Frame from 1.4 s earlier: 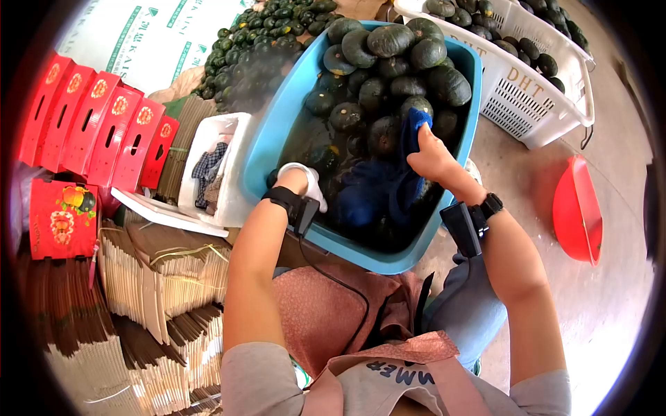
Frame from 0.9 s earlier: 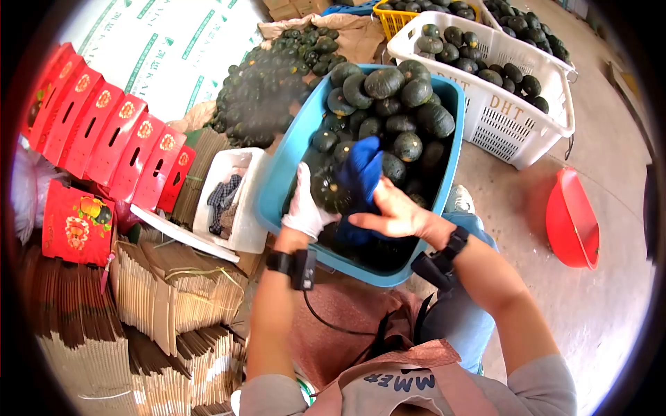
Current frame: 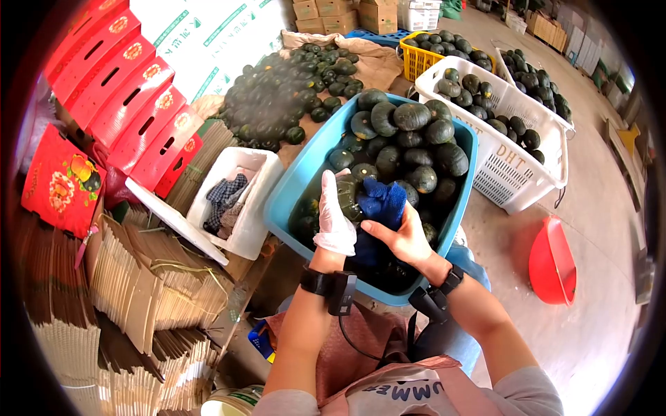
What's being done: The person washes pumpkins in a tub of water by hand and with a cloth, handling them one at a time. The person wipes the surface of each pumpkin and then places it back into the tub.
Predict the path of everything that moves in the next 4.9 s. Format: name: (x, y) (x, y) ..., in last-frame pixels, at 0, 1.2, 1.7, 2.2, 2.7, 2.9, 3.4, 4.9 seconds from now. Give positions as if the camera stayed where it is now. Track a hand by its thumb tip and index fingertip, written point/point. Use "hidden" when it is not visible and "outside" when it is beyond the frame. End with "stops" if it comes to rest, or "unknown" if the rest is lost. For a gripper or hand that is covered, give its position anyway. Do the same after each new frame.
blue cloth: (382, 205) (394, 242) (377, 205) (383, 194) (383, 195) (382, 208) (396, 198) (389, 225)
green pumpkin with yellowish patch: (350, 200) (386, 207) (362, 211) (383, 224) (366, 221) (376, 232) (388, 223) hidden
left hand: (323, 170)/(347, 168) (378, 198)/(381, 180) (342, 191)/(362, 195) (372, 204)/(389, 200) (349, 191)/(356, 187) (369, 194)/(360, 177) (347, 187)/(387, 191) (342, 193)/(334, 176)
right hand: (362, 225)/(369, 191) (413, 172)/(383, 180) (359, 226)/(369, 194) (384, 171)/(373, 191) (366, 203)/(365, 203) (369, 195)/(366, 197) (394, 180)/(383, 192) (375, 191)/(376, 202)

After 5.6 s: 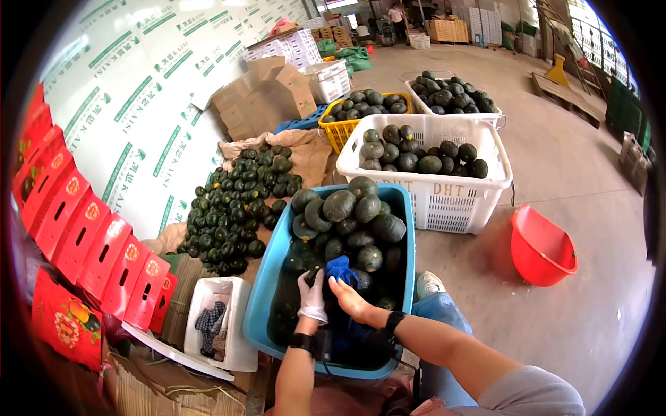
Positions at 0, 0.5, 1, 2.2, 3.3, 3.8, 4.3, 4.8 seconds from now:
blue cloth: (340, 272) (350, 294) (342, 304) (320, 302) (326, 303) (332, 292) (314, 309) (325, 300)
green pumpkin with yellowish patch: (316, 283) (317, 306) hidden hidden hidden hidden hidden hidden
small dark green pumpkin: hidden hidden hidden (281, 318) (326, 315) (302, 296) (305, 320) (312, 313)
left hand: (322, 271)/(313, 269) (297, 280)/(318, 291) (288, 321)/(280, 306) (287, 330)/(280, 315) (344, 316)/(326, 301) (311, 293)/(297, 294) (290, 300)/(310, 298) (308, 302)/(304, 296)
right hand: (332, 273)/(336, 273) (355, 264)/(339, 275) (336, 257)/(332, 259) (301, 301)/(304, 295) (324, 315)/(321, 304) (325, 286)/(310, 292) (309, 327)/(302, 315) (318, 294)/(311, 302)

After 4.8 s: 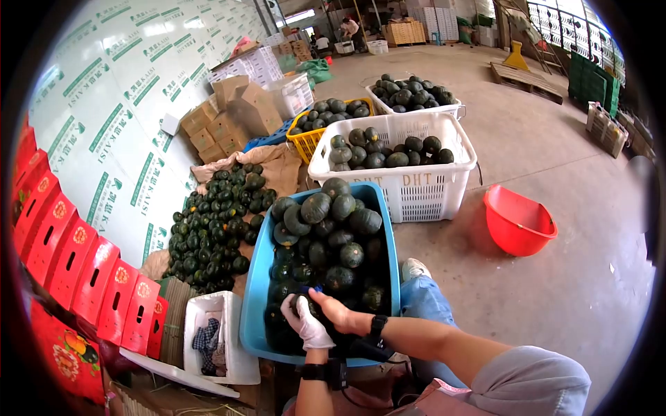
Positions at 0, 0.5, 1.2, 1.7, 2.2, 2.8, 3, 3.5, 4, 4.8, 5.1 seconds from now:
blue cloth: (315, 293) (330, 288) (331, 289) (303, 303) (313, 296) (335, 287) (328, 306) (332, 302) (328, 292) (324, 295) (318, 282)
small dark green pumpkin: hidden hidden hidden hidden hidden hidden hidden (288, 335) (303, 318) (305, 309) (315, 312)
left hand: (300, 297)/(295, 293) (317, 304)/(305, 295) (288, 305)/(287, 299) (284, 307)/(302, 296) (279, 309)/(292, 300) (322, 302)/(308, 297) (311, 306)/(311, 310) (277, 310)/(270, 317) (313, 329)/(303, 306) (290, 301)/(301, 293) (298, 302)/(309, 295)
right hand: (308, 288)/(302, 298) (314, 290)/(318, 295) (319, 287)/(309, 294) (306, 327)/(305, 322) (307, 300)/(303, 305) (323, 286)/(325, 286) (315, 318)/(330, 308) (337, 301)/(337, 278) (327, 296)/(320, 284) (310, 305)/(312, 299) (312, 291)/(310, 285)

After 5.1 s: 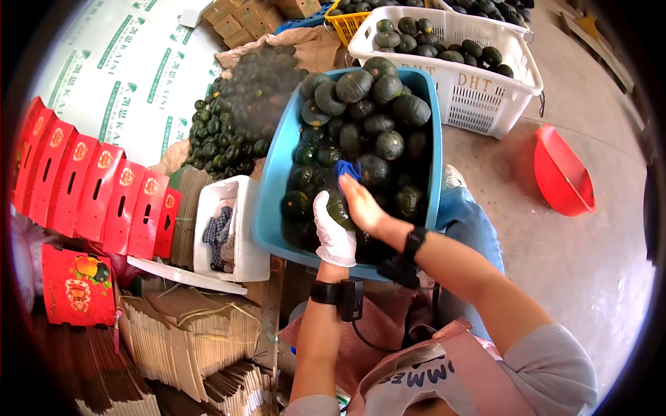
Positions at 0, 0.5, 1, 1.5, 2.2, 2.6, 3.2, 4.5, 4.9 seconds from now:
blue cloth: (348, 172) (333, 191) (329, 174) (346, 169) (334, 180) (368, 227) (386, 198) (334, 177) (343, 218)
small dark green pumpkin: (339, 208) (314, 208) (325, 208) (330, 188) (335, 204) (343, 195) hidden hidden hidden
large dark green pumpkin: (373, 170) (373, 170) (373, 170) (373, 170) (373, 170) (373, 170) (374, 167) (315, 205) (316, 217)
left hand: (320, 193)/(334, 186) (291, 188)/(310, 178) (299, 195)/(319, 183) (305, 180)/(313, 167) (344, 191)/(336, 190) (355, 184)/(337, 172) (391, 179)/(362, 147) (286, 196)/(310, 180) (286, 198)/(316, 187)
right hand: (339, 181)/(337, 173) (324, 201)/(324, 180) (334, 168)/(327, 172) (346, 158)/(326, 166) (328, 180)/(325, 188) (353, 185)/(334, 203) (381, 183)/(383, 176) (337, 196)/(330, 185) (341, 213)/(334, 205)

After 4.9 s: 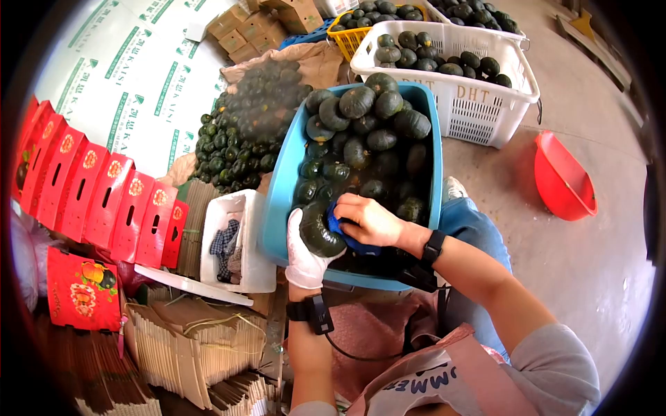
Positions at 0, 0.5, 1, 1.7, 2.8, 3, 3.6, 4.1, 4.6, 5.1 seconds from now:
blue cloth: (348, 229) (342, 215) (332, 204) (357, 177) (352, 192) (347, 201) (355, 205) (373, 225) (360, 216) (385, 192)
large dark green pumpkin: (322, 229) (317, 220) (326, 221) (339, 202) (326, 209) (328, 214) (332, 211) (350, 222) hidden hidden
left hand: (292, 210)/(322, 200) (293, 213)/(307, 198) (336, 212)/(326, 201) (340, 212)/(302, 187) (300, 195)/(307, 184) (311, 197)/(323, 193) (301, 211)/(308, 192) (353, 224)/(343, 207) (246, 169)/(251, 163) (343, 214)/(321, 205)
right hand: (345, 224)/(339, 216) (341, 224)/(338, 211) (332, 194)/(325, 202) (360, 171)/(337, 173) (345, 197)/(342, 189) (331, 228)/(329, 212) (349, 177)/(328, 190) (364, 183)/(348, 193) (348, 201)/(351, 197) (400, 132)/(401, 136)

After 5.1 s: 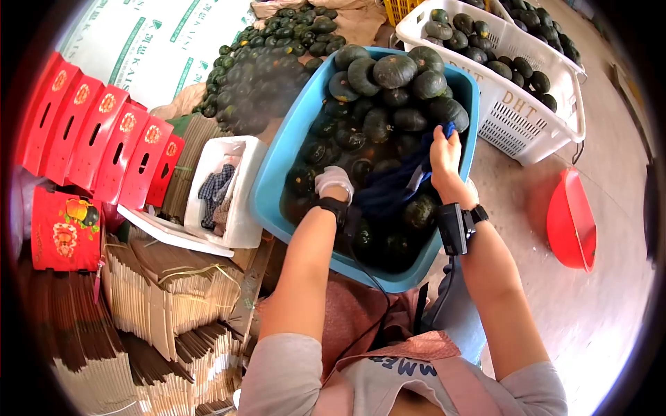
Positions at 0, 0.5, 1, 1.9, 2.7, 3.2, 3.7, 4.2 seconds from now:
blue cloth: (401, 182) (386, 177) (389, 167) (364, 171) (353, 171) (382, 172) (374, 172) (384, 189)
glossy green striped pumpkin: hidden (350, 165) (366, 182) (345, 193) (353, 202) (368, 204) (363, 204) (340, 202)
left hand: (348, 187)/(326, 171) (339, 169)/(343, 144) (377, 206)/(351, 153) (324, 177)/(331, 167) (366, 209)/(348, 184) (374, 215)/(358, 185) (374, 221)/(351, 186) (351, 207)/(324, 184)
right hand: (437, 122)/(436, 126) (403, 137)/(377, 144) (392, 151)/(369, 151) (359, 167)/(351, 163) (352, 182)/(351, 168) (367, 167)/(375, 172) (365, 165)/(370, 173) (388, 150)/(380, 165)

